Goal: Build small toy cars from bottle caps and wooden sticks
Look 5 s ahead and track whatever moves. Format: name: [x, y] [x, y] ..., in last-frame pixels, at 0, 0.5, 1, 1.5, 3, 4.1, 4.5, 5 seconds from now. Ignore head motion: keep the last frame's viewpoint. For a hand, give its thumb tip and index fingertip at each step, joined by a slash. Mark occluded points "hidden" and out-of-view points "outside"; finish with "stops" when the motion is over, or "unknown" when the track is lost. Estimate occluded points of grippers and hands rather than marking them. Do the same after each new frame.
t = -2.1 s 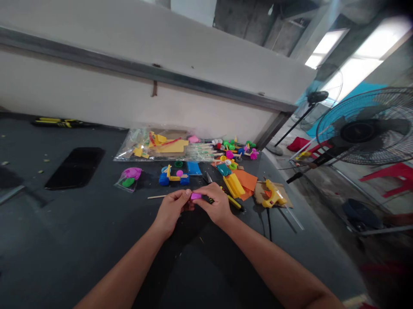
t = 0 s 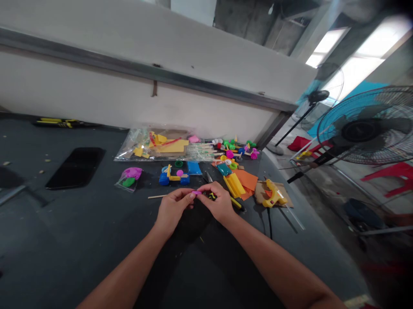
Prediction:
right hand: [198, 195]/[198, 192] [196, 197]/[196, 195] [197, 197]/[197, 190] [197, 198]/[196, 192] [190, 214]/[194, 180] [191, 219]/[192, 183] unknown

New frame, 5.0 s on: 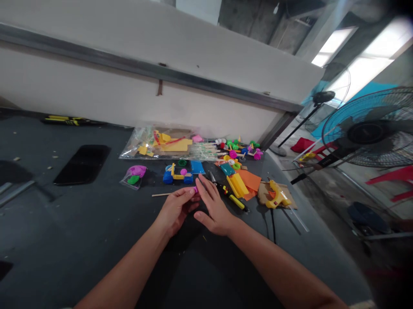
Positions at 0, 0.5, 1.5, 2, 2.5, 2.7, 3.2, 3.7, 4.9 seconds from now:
small pink clay piece: [196, 190] [201, 197] [196, 194] [200, 199] stops
left hand: [196, 191]/[195, 190] [201, 196]/[203, 197] [200, 194]/[201, 195] [202, 198]/[205, 196] [202, 196]/[201, 200] [203, 195]/[203, 200] [200, 193]/[201, 195] stops
right hand: [194, 216]/[195, 182] [202, 200]/[198, 192] [203, 205]/[195, 187] [201, 204]/[195, 193] [198, 205]/[198, 191] [198, 202]/[200, 192] [201, 197]/[202, 192] [204, 200]/[198, 192] [201, 200]/[197, 189]

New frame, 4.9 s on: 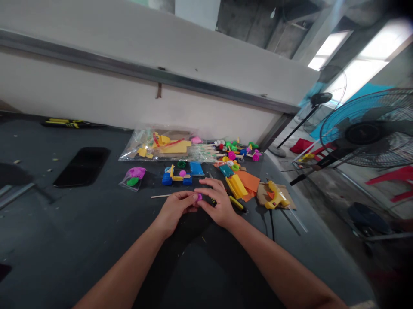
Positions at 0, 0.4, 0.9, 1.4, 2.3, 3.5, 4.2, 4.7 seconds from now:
left hand: [199, 195]/[200, 197] [195, 191]/[196, 192] [193, 190]/[194, 190] [194, 191]/[194, 190] [198, 193]/[200, 198] stops
right hand: [200, 201]/[196, 190] [197, 208]/[194, 186] [194, 214]/[194, 183] [194, 212]/[193, 184] [201, 198]/[200, 191] stops

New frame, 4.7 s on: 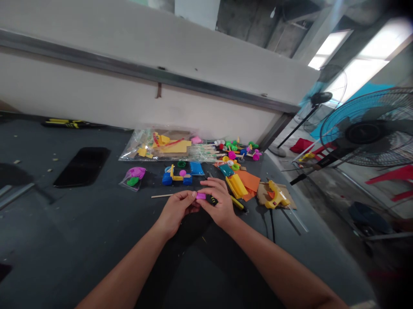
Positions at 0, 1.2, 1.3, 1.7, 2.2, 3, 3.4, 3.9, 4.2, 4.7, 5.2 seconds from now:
left hand: [198, 193]/[199, 199] [195, 190]/[199, 193] [196, 191]/[199, 190] [197, 193]/[198, 197] stops

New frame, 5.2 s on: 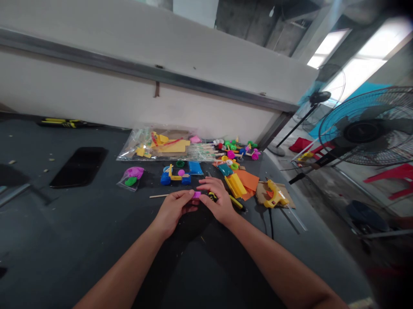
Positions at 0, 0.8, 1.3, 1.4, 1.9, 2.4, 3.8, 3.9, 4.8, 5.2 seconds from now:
small pink clay piece: [197, 195] [199, 193] [199, 194] [199, 194] [200, 195] [200, 195] [205, 190] [205, 190] [206, 189] [200, 196]
left hand: [196, 191]/[198, 195] [196, 193]/[199, 195] [197, 193]/[199, 195] [196, 192]/[198, 195] [197, 193]/[199, 197] [197, 193]/[198, 197] [197, 200]/[203, 188] [198, 200]/[203, 188] [198, 199]/[202, 188] [200, 195]/[202, 197]

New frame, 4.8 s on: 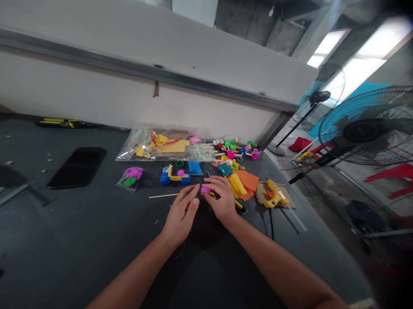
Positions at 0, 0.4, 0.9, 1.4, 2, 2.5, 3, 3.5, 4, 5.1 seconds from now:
small pink clay piece: [205, 190] [200, 196] [199, 195] [198, 192] [201, 196] [199, 195] [198, 195] [198, 195] [199, 196] [201, 198]
left hand: [197, 199]/[202, 188] [200, 195]/[201, 197] [197, 194]/[199, 196] [198, 195]/[198, 192] [199, 198]/[201, 194] [198, 196]/[199, 192] [199, 196]/[200, 194] [198, 196]/[199, 191] [198, 195]/[198, 198] [197, 195]/[200, 200]
right hand: [202, 192]/[201, 186] [198, 199]/[195, 191] [198, 198]/[198, 189] [203, 193]/[202, 193] [200, 197]/[199, 194] [202, 196]/[201, 192] [202, 197]/[200, 191] [202, 196]/[200, 191] [201, 199]/[199, 193] [200, 201]/[198, 195]

